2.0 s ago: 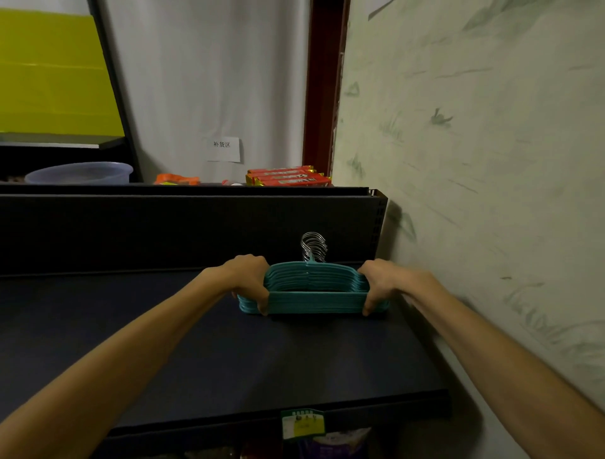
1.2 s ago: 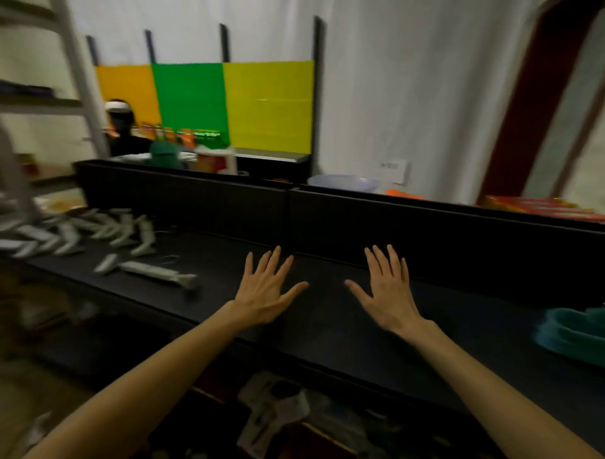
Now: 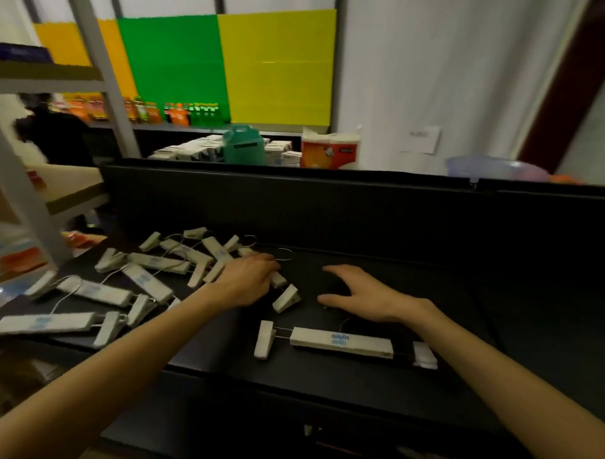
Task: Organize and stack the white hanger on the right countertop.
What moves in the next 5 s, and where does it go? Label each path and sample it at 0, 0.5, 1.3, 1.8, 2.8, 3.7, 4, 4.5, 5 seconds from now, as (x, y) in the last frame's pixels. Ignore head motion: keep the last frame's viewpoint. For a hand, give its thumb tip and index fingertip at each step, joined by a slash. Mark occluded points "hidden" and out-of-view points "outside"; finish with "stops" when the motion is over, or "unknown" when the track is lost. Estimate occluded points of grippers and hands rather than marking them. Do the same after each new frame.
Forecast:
white clip hanger: (341, 343) (352, 340) (371, 320) (359, 310) (335, 305) outside outside outside outside
white clip hanger: (263, 268) (265, 272) (282, 252) (270, 230) (279, 229) (541, 323) (594, 310) (602, 292) outside
left hand: (272, 271)/(281, 262) (296, 291)/(310, 283) (308, 245)/(315, 229) (281, 199)/(283, 192) (264, 206)/(270, 200) outside outside outside outside
right hand: (320, 296)/(324, 263) (358, 342)/(377, 327) (382, 323)/(398, 328) (372, 318)/(383, 312) (347, 310)/(356, 304) outside outside outside outside

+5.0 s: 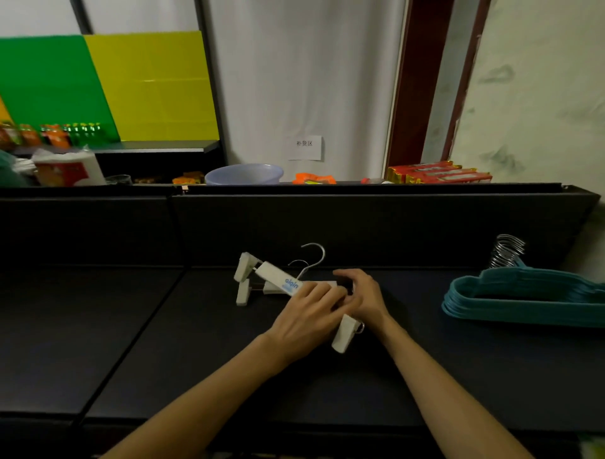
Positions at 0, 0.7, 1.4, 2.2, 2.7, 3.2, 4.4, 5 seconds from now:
white clip hanger: (301, 288) (301, 289) (302, 278) (297, 272) stops
white clip hanger: (291, 285) (281, 321) (281, 321) (297, 318) (295, 297) (298, 291) hidden hidden
left hand: (331, 329)/(353, 296) (245, 282)/(243, 262) (244, 282)/(241, 260) (239, 299)/(246, 291) (236, 302)/(243, 285) (241, 295)/(240, 280) outside outside
right hand: (332, 295)/(335, 271) (360, 290)/(362, 275) (356, 284)/(359, 266) (362, 338)/(362, 322) (359, 309)/(360, 289) (359, 297)/(365, 281) outside outside

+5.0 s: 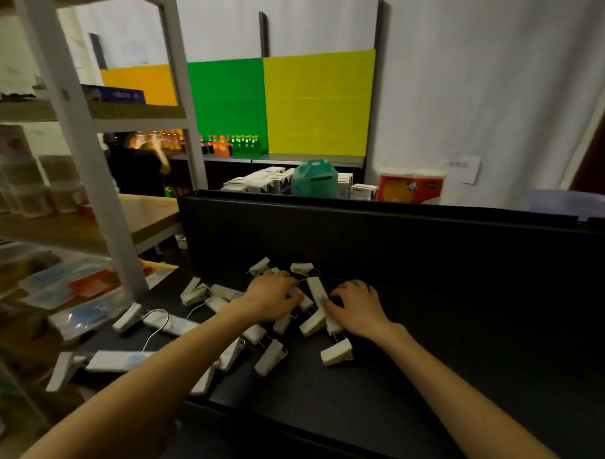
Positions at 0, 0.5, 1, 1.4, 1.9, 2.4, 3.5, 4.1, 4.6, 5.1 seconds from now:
white clip hanger: (323, 305) (324, 302) (374, 304) (467, 351) outside outside outside outside outside outside
white clip hanger: (288, 289) (294, 288) (325, 286) (407, 326) outside outside outside outside outside outside
left hand: (302, 292)/(298, 286) (304, 301)/(314, 290) (332, 305)/(347, 285) (420, 351)/(435, 329) outside outside outside outside outside outside
right hand: (322, 298)/(330, 299) (338, 337)/(345, 303) (400, 355)/(407, 321) (500, 414)/(513, 377) outside outside outside outside outside outside

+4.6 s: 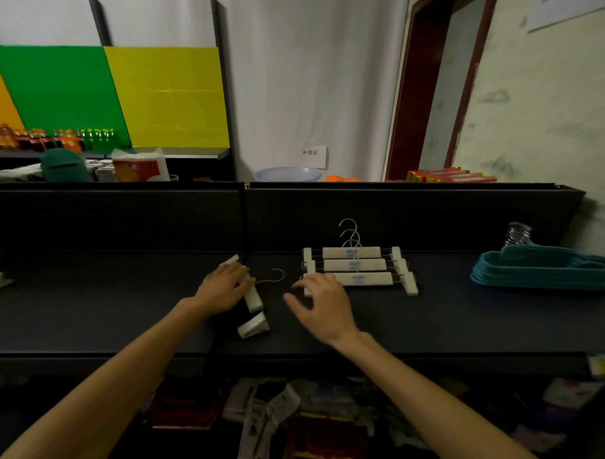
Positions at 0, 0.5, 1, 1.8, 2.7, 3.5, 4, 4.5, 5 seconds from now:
white clip hanger: (245, 287) (245, 291) (338, 299) (366, 298) (361, 292) stops
white clip hanger: outside outside outside outside outside outside outside (1, 250) (1, 261)
left hand: (253, 278)/(247, 265) (231, 284)/(232, 269) (291, 299)/(297, 283) (318, 303)/(324, 283) (297, 283)/(291, 264) outside outside outside outside
right hand: (284, 295)/(293, 287) (276, 329)/(280, 307) (391, 316)/(386, 299) (419, 306)/(420, 291) (394, 284)/(415, 263) outside/(11, 276) outside/(2, 273) (19, 265)/(32, 258) (16, 281)/(33, 274)

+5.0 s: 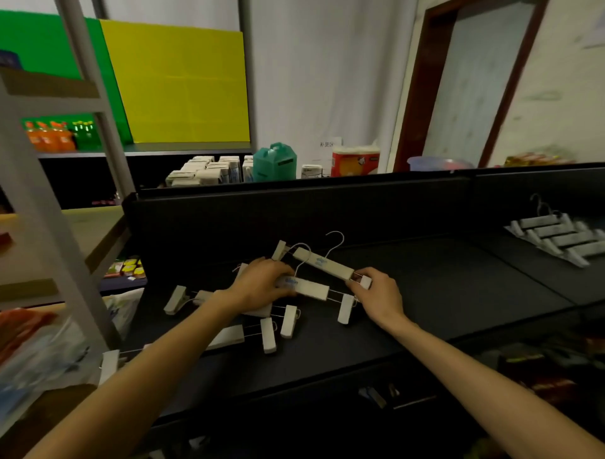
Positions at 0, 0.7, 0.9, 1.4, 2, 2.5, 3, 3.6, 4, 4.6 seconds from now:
white clip hanger: (323, 264) (377, 243) (395, 249) (402, 257) (394, 257) (419, 249) (556, 247) outside outside outside
white clip hanger: (295, 285) (347, 256) (383, 269) (394, 274) (392, 265) (411, 270) (498, 272) (547, 260) (529, 250) (524, 252)
white clip hanger: (232, 303) (275, 276) (300, 275) (300, 275) (290, 278) (301, 280) stops
left hand: (294, 289)/(295, 276) (346, 267)/(352, 253) (377, 275)/(381, 253) (341, 268)/(333, 250) (321, 264)/(316, 259) (405, 279)/(403, 258) (494, 276)/(487, 263) (523, 258)/(531, 253) (511, 235)/(518, 238) outside
right hand: (349, 282)/(353, 273) (406, 269)/(407, 262) (422, 271)/(422, 263) (412, 292)/(414, 263) (408, 282)/(410, 257) (444, 266)/(442, 253) (596, 271)/(590, 259) outside outside outside

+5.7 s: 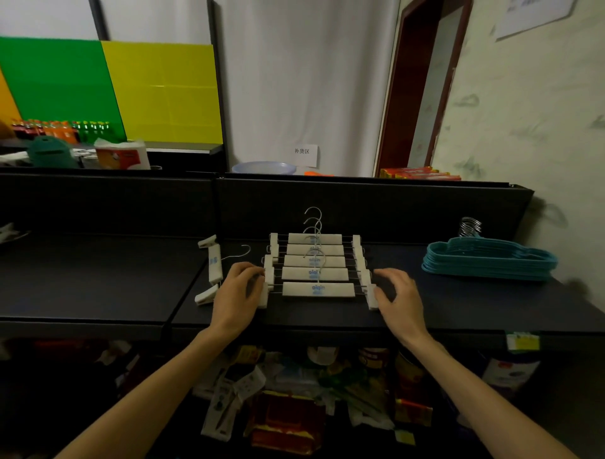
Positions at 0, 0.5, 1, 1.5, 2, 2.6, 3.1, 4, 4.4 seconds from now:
white clip hanger: (215, 263) (215, 263) (208, 250) (279, 209) (314, 222) (315, 242) (316, 240) (315, 253) (315, 253)
left hand: (260, 279)/(261, 268) (204, 267)/(204, 254) (203, 256)/(196, 233) (237, 213)/(235, 198) (269, 218)/(272, 216) (271, 240)/(274, 235) (270, 236)/(272, 232) (269, 253)/(272, 247) (270, 252)/(274, 247)
right hand: (373, 287)/(371, 272) (202, 287)/(221, 282) (215, 270)/(222, 261) (320, 219)/(312, 219) (359, 224)/(353, 223) (358, 242)/(353, 239) (360, 241)/(356, 235) (357, 254)/(355, 249) (357, 256)/(356, 249)

